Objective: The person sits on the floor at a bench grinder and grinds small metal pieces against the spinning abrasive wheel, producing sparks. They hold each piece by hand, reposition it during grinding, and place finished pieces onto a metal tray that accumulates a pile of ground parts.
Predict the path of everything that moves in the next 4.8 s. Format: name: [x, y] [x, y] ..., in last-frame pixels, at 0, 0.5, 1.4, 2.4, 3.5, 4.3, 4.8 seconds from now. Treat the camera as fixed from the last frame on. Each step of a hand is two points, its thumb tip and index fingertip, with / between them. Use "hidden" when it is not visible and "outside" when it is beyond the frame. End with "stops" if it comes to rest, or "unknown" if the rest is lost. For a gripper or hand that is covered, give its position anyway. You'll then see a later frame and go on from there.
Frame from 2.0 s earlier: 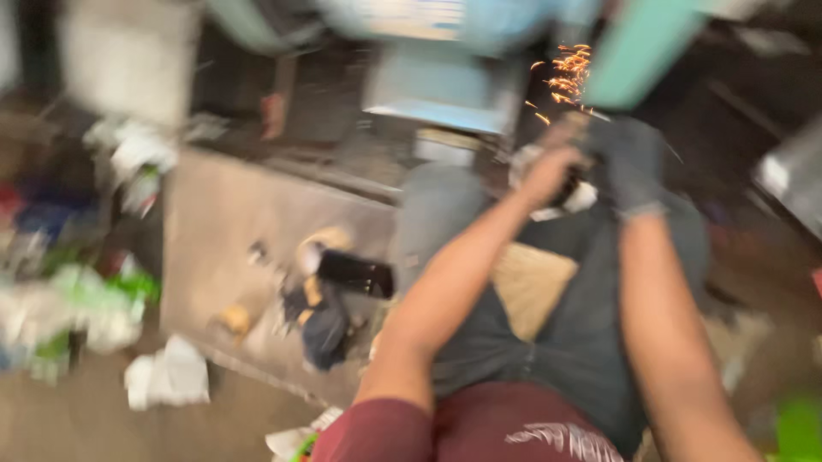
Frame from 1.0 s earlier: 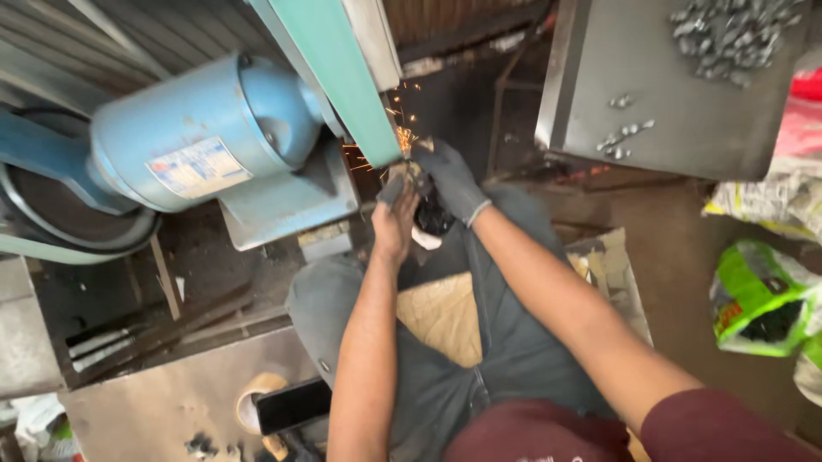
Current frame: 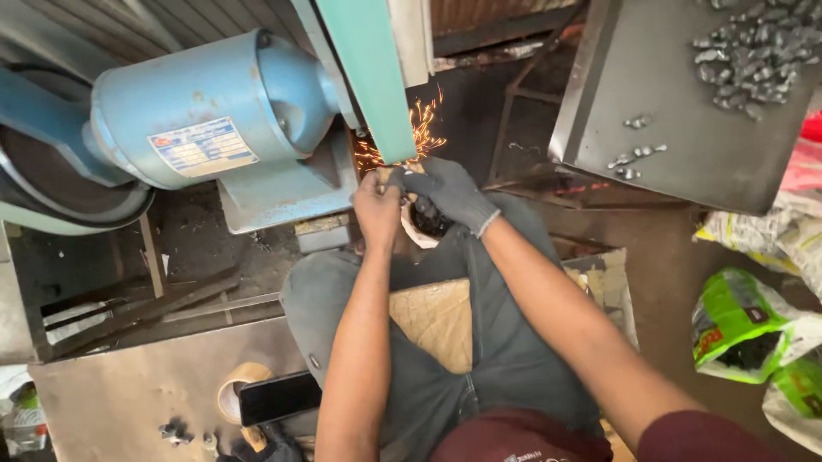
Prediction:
small metal piece: [399, 172] [413, 187] hidden hidden hidden hidden hidden
small metal piece: [637, 122] [637, 122] hidden [416, 203] [407, 182] [420, 155] [418, 196]
left hand: [390, 187]/[388, 176] [396, 192]/[402, 187] [420, 233]/[421, 206] [388, 206]/[375, 183] [402, 200]/[401, 184] [390, 188]/[407, 168] [395, 204]/[395, 188]
right hand: [407, 177]/[412, 174] [427, 181]/[428, 170] [629, 126]/[634, 111] [412, 221]/[413, 216] [407, 206]/[413, 193] [426, 148]/[418, 145] [422, 208]/[420, 201]

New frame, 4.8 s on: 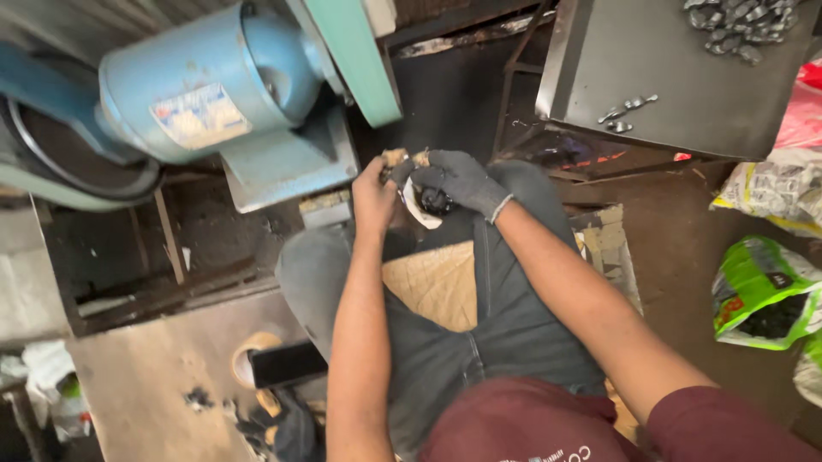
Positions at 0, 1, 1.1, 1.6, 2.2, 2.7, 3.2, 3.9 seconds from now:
small metal piece: [410, 162] [416, 156] [412, 144] [417, 139] hidden hidden hidden hidden
left hand: [392, 176]/[391, 160] [401, 167]/[406, 162] [400, 166]/[405, 155] [394, 175]/[399, 169] [413, 271]/[415, 243] [401, 334]/[399, 300] [405, 325]/[402, 288] [428, 235]/[430, 219]
right hand: [417, 176]/[416, 171] [422, 150]/[423, 137] [424, 136]/[421, 130] [446, 113]/[452, 104] [651, 112]/[644, 100] [660, 142]/[644, 133] [650, 137]/[632, 121] [556, 86]/[547, 78]

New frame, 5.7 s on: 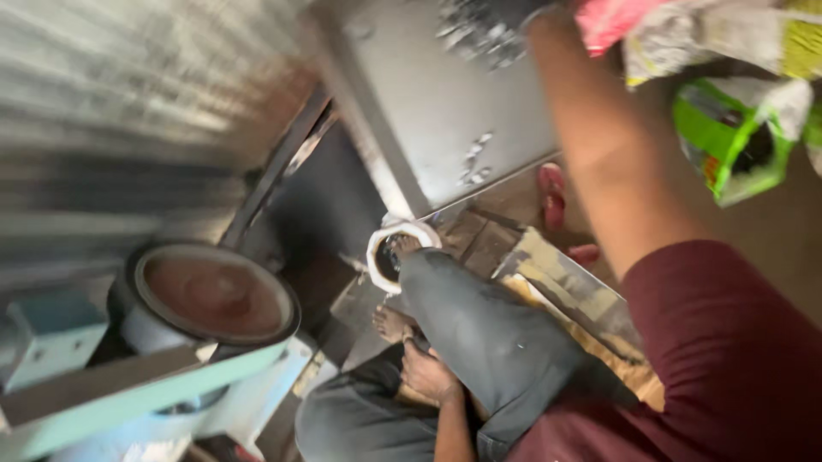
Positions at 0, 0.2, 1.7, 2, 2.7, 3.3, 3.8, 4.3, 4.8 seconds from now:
pile of small metal pieces: hidden [473, 82] [450, 150] stops
left hand: [431, 344]/[405, 332] [427, 333]/[403, 325] [439, 327]/[413, 318] [439, 328]/[414, 322] [434, 321]/[411, 313] [424, 298]/[399, 296] [429, 293]/[406, 292] [412, 305]/[396, 301] [400, 296]/[370, 293]

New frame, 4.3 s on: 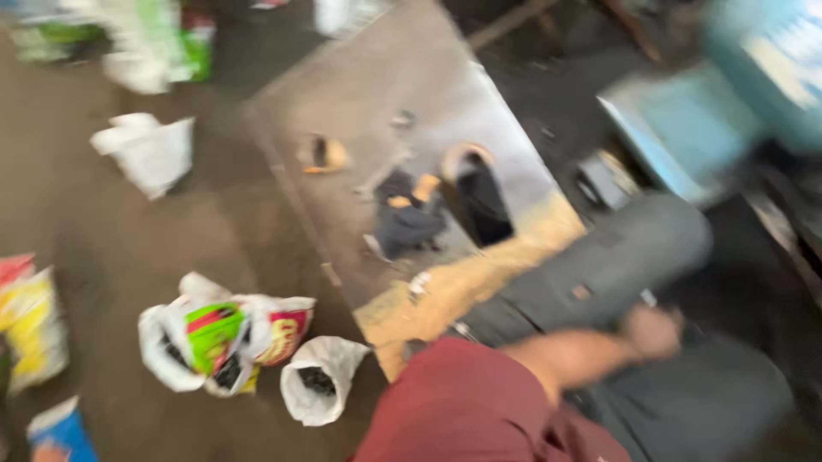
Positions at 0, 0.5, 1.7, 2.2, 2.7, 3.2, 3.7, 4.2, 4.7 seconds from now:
small metal piece: hidden hidden [707, 312] [733, 248] [731, 271] [727, 246] [742, 246] [740, 264] [742, 243]
left hand: [691, 334]/[687, 312] [704, 324]/[706, 290] [687, 317]/[714, 275] [692, 241]/[697, 244] [712, 263]/[721, 261] [702, 247]/[717, 234] [700, 233]/[708, 231] [693, 251]/[708, 238] [711, 238]/[710, 228]
right hand: [794, 378]/outside [721, 341]/[755, 332] [690, 332]/[690, 324] [734, 250]/[724, 251] [737, 276]/[729, 270] [710, 264]/[720, 263] [767, 262]/[756, 252] [761, 281]/[774, 270] [747, 255]/[745, 256]

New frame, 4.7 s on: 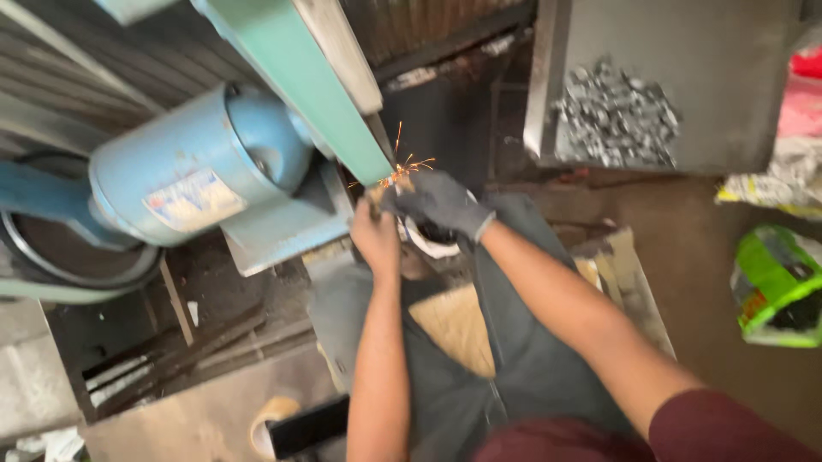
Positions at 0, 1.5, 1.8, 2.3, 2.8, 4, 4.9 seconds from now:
left hand: [386, 203]/[378, 199] [413, 225]/[406, 209] [450, 238]/[446, 215] [437, 219]/[441, 200] [417, 223]/[408, 204] [401, 224]/[403, 207] [399, 207]/[398, 203]
right hand: [397, 201]/[403, 190] [536, 122]/[540, 106] [569, 96]/[581, 88] [474, 199]/[476, 187] [435, 250]/[435, 241] [414, 214]/[420, 212] [420, 195]/[413, 186]

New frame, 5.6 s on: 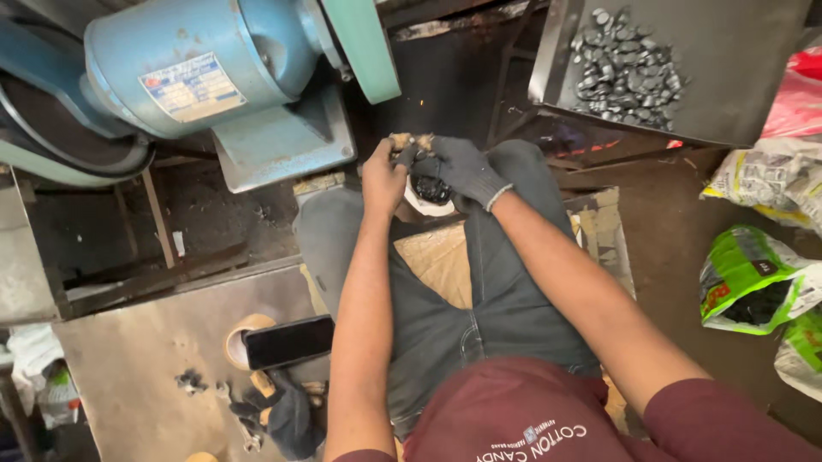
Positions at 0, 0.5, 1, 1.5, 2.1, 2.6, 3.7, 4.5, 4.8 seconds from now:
small metal piece: [414, 144] [388, 124] [405, 133] [405, 104] hidden hidden hidden hidden hidden
small metal piece: hidden hidden hidden hidden hidden hidden [395, 121] [404, 110] [412, 134]
left hand: [395, 163]/[394, 142] [383, 140]/[379, 134] [385, 150]/[392, 139] [374, 148]/[396, 122] [434, 180]/[431, 158] [425, 164]/[425, 141] [392, 140]/[394, 127] [381, 136]/[399, 121] [399, 149]/[396, 134]
right hand: [418, 161]/[420, 144] [398, 129]/[404, 127] [412, 138]/[416, 117] [412, 92]/[408, 93] [582, 48]/[585, 34] [452, 152]/[447, 129] [394, 140]/[398, 134] [414, 99]/[409, 103] [417, 135]/[412, 116]

